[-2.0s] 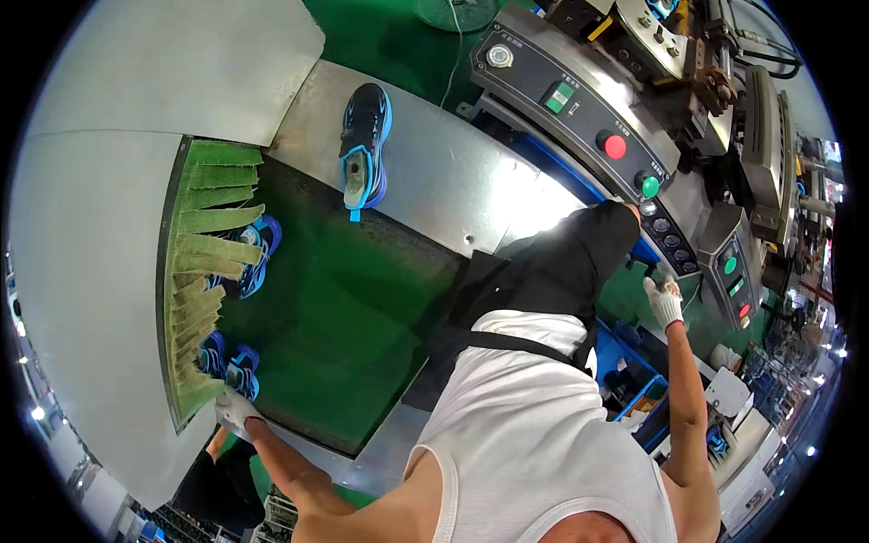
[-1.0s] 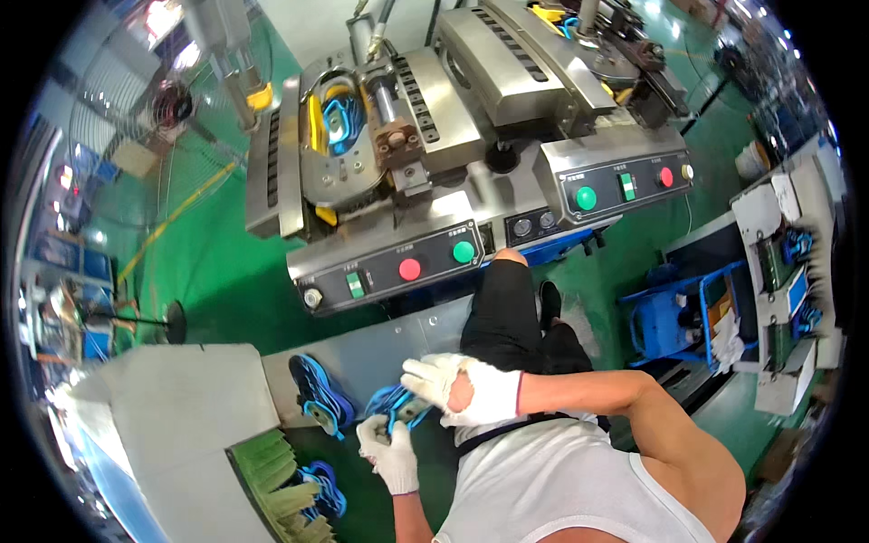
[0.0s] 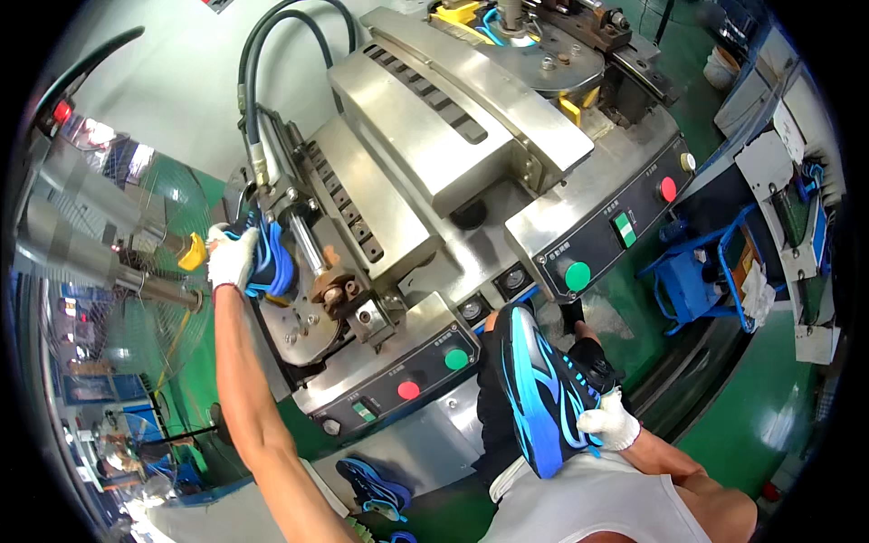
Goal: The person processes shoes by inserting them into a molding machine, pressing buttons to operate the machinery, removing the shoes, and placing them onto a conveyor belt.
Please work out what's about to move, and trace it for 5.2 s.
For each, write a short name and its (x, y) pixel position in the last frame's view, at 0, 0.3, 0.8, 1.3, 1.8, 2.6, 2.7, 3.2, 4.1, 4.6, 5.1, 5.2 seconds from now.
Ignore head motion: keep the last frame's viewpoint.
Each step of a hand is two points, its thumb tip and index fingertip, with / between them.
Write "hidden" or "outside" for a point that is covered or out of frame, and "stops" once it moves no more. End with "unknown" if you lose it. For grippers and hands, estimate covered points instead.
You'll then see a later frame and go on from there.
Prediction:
black and blue sneaker: (543, 390) (511, 371) (254, 291) (296, 228) (278, 247) hidden hidden hidden hidden hidden hidden hidden
black and blue sneaker: (262, 254) (242, 370) (400, 464) (395, 459) (403, 458) (763, 324) (802, 307) (813, 211) (813, 193) (812, 182) stops
black and blue sneaker: outside outside outside outside outside outside outside outside outside (440, 537) (449, 526) (439, 526)
left hand: (253, 231)/(224, 226) (243, 406)/(202, 397) (415, 477)/(388, 476) (420, 471)/(396, 469) (412, 469)/(388, 464) (720, 372)/(736, 316) (738, 387)/(766, 330) (527, 420)/(508, 398) outside (443, 541)/(440, 541) (457, 516)/(448, 521) (469, 499)/(461, 503)
right hand: (574, 423)/(563, 379) (537, 410)/(530, 357) (248, 287)/(253, 281) (283, 231)/(290, 214) (440, 382)/(409, 360) (687, 356)/(737, 318) (749, 318)/(785, 303) (797, 197)/(795, 193) (596, 311)/(581, 279) (551, 406)/(531, 376) (497, 495)/(467, 477) (484, 488)/(468, 477)

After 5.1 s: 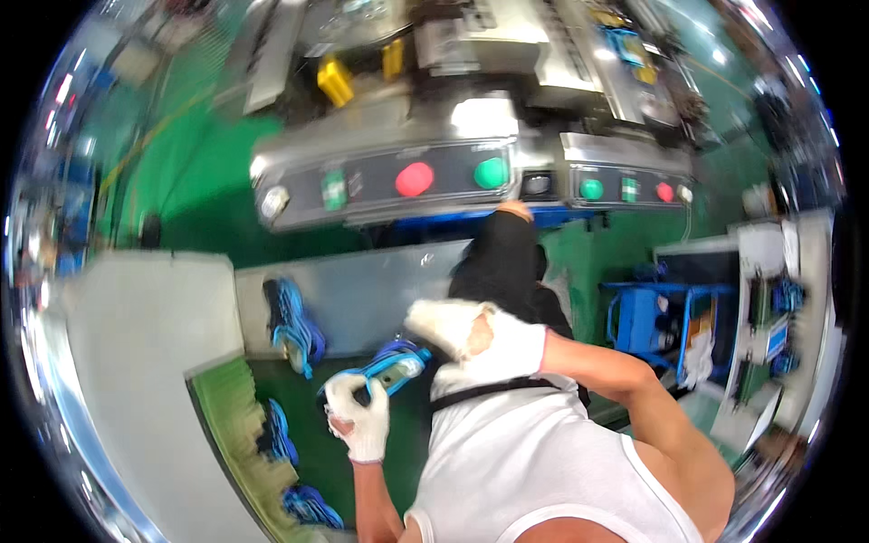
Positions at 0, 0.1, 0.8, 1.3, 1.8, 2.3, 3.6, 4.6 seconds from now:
black and blue sneaker: (380, 373) (379, 343) (622, 297) (623, 291) (692, 86) (601, 36) (780, 180) hidden
black and blue sneaker: (625, 46) (625, 46) (625, 46) (611, 36) (622, 252) (511, 274) (740, 360) hidden
left hand: (374, 385)/(364, 385) (408, 356)/(400, 353) (599, 37)/(580, 8) (596, 5)/outside (568, 265)/(593, 250) (494, 315)/(508, 306) (694, 398)/(724, 397) (410, 350)/(405, 346)
right hand: (441, 359)/(420, 324) (428, 349)/(417, 328) (614, 326)/(611, 311) (615, 319)/(611, 314) (680, 110)/(675, 134) (578, 42)/(589, 46) (692, 369)/(712, 377) (653, 338)/(657, 339)

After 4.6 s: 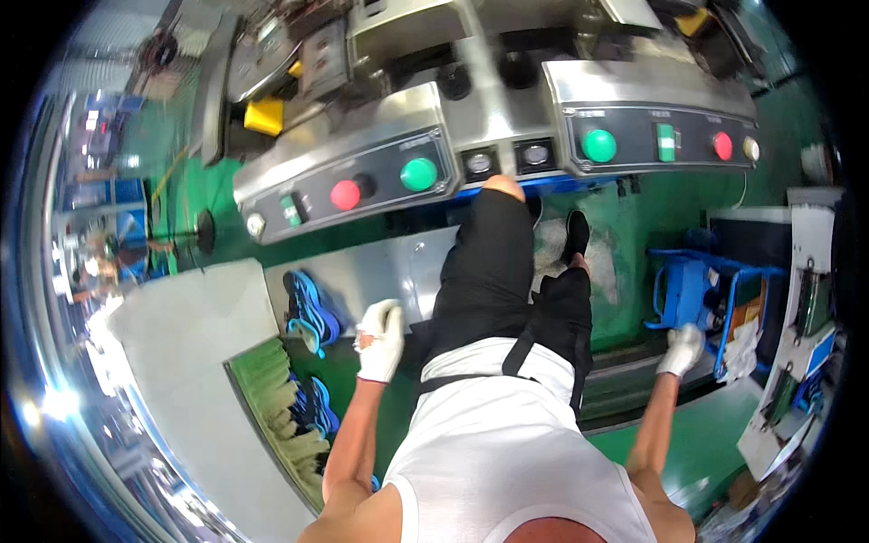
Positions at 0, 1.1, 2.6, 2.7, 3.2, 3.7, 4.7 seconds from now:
black and blue sneaker: (311, 311) (400, 303) hidden hidden hidden hidden hidden
black and blue sneaker: hidden hidden hidden hidden (287, 47) (287, 47) (240, 51)
black and blue sneaker: (315, 406) (315, 406) (315, 406) (315, 406) (325, 416) (341, 325) (490, 245)
left hand: (386, 319)/(383, 314) (377, 300)/(366, 275) (372, 357)/(364, 350) (358, 382)/(351, 377) (339, 427)/(322, 426) (345, 364)/(324, 326) (219, 56)/(196, 52)
right hand: (683, 318)/(689, 319) (410, 354)/(403, 299) (602, 261)/(619, 242) (585, 265)/(597, 234) (590, 257)/(601, 222) (389, 289)/(388, 281) (521, 310)/(522, 236)

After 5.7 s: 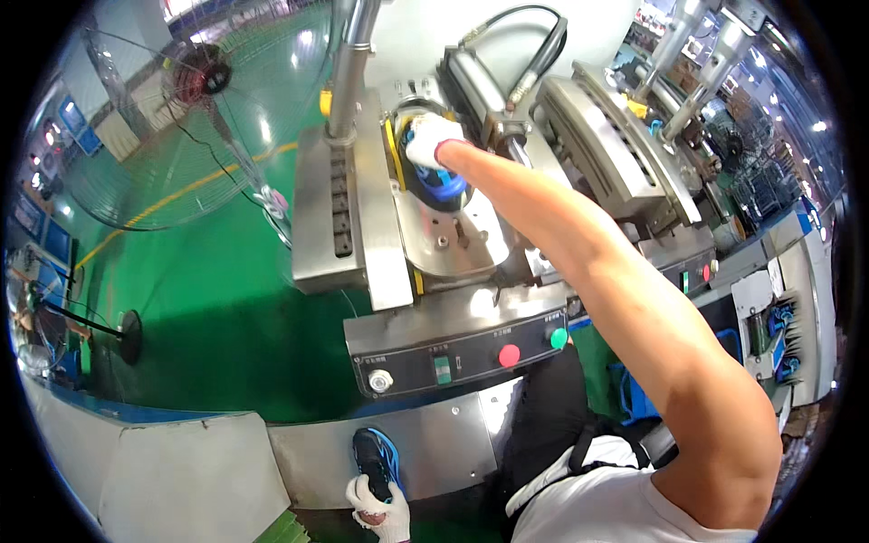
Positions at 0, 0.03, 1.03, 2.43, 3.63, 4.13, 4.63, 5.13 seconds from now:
black and blue sneaker: (376, 464) (374, 467) (380, 455) (761, 384) hidden (773, 361) stops
black and blue sneaker: (432, 163) (428, 162) (456, 185) hidden hidden hidden hidden hidden
black and blue sneaker: hidden hidden hidden hidden outside outside outside (526, 401)
left hand: (390, 485)/(366, 477) (388, 487)/(364, 479) (385, 476)/(357, 466) (628, 443)/(645, 413) outside outside outside (515, 411)/(524, 392)
right hand: (415, 150)/(419, 143) (412, 151)/(417, 143) (473, 289)/(470, 228) (752, 377)/(748, 386) (579, 365)/(580, 339) (591, 364)/(596, 339) (541, 397)/(535, 367) (485, 445)/(482, 418)

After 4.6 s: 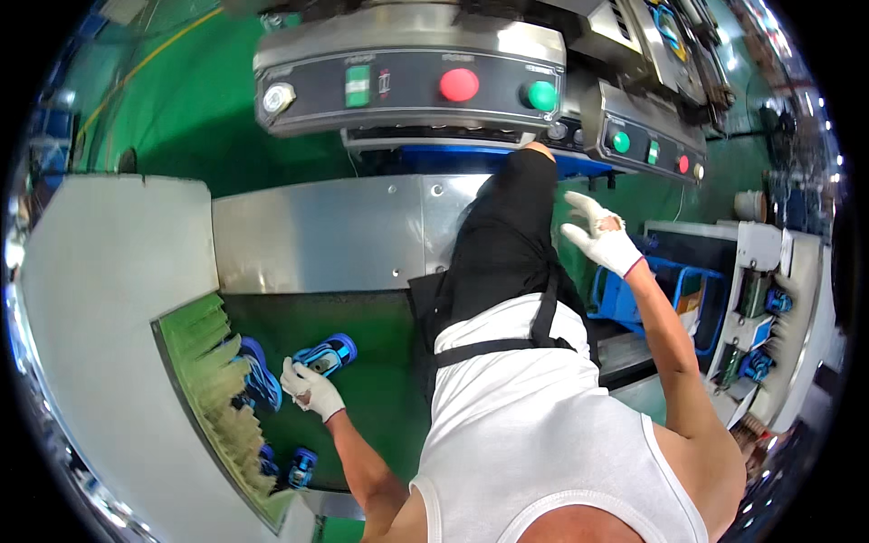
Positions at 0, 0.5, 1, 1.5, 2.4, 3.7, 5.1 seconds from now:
black and blue sneaker: (665, 20) (665, 20) (665, 20) (665, 18) (537, 194) (695, 273) (767, 309)
black and blue sneaker: (320, 358) (637, 167) (645, 245) (639, 245) (669, 10) (778, 118) hidden
left hand: (297, 362)/(288, 358) (557, 208)/(575, 188) (669, 13)/outside outside (517, 233)/(531, 226) (687, 279)/(702, 280) (299, 392)/(296, 401)
right hand: (569, 232)/(571, 198) (511, 240)/(515, 209) (621, 276)/(610, 289) (629, 278)/(616, 295) (648, 14)/(653, 19) (641, 298)/(688, 287) (600, 239)/(614, 221)

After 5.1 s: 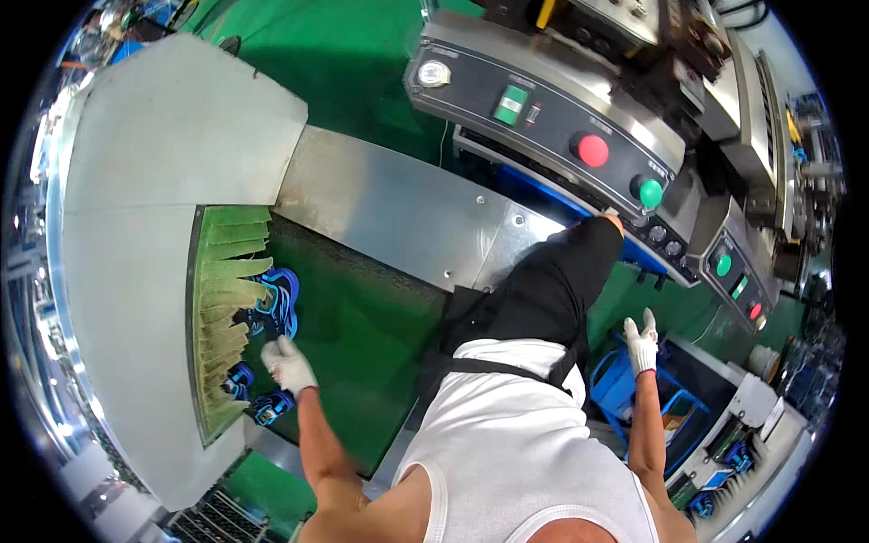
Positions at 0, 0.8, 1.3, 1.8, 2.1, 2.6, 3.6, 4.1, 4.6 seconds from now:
black and blue sneaker: hidden outside outside outside (430, 51) (353, 216) (356, 218) (553, 260) (710, 432)
black and blue sneaker: (276, 304) (423, 207) (568, 302) (601, 296) (639, 219) outside outside outside hidden
left hand: (285, 332)/(277, 339) (468, 263)/(466, 247) outside outside (390, 77)/(356, 32) (370, 232)/(351, 212) (351, 230)/(339, 208) (542, 234)/(541, 223) (653, 404)/(690, 416)
right hand: (633, 322)/(651, 312) (473, 276)/(479, 225) (613, 351)/(610, 315) (632, 339)/(638, 298) (650, 263)/(646, 237) outside (577, 205)/(601, 162) (505, 323)/(554, 257) (699, 423)/(702, 424)

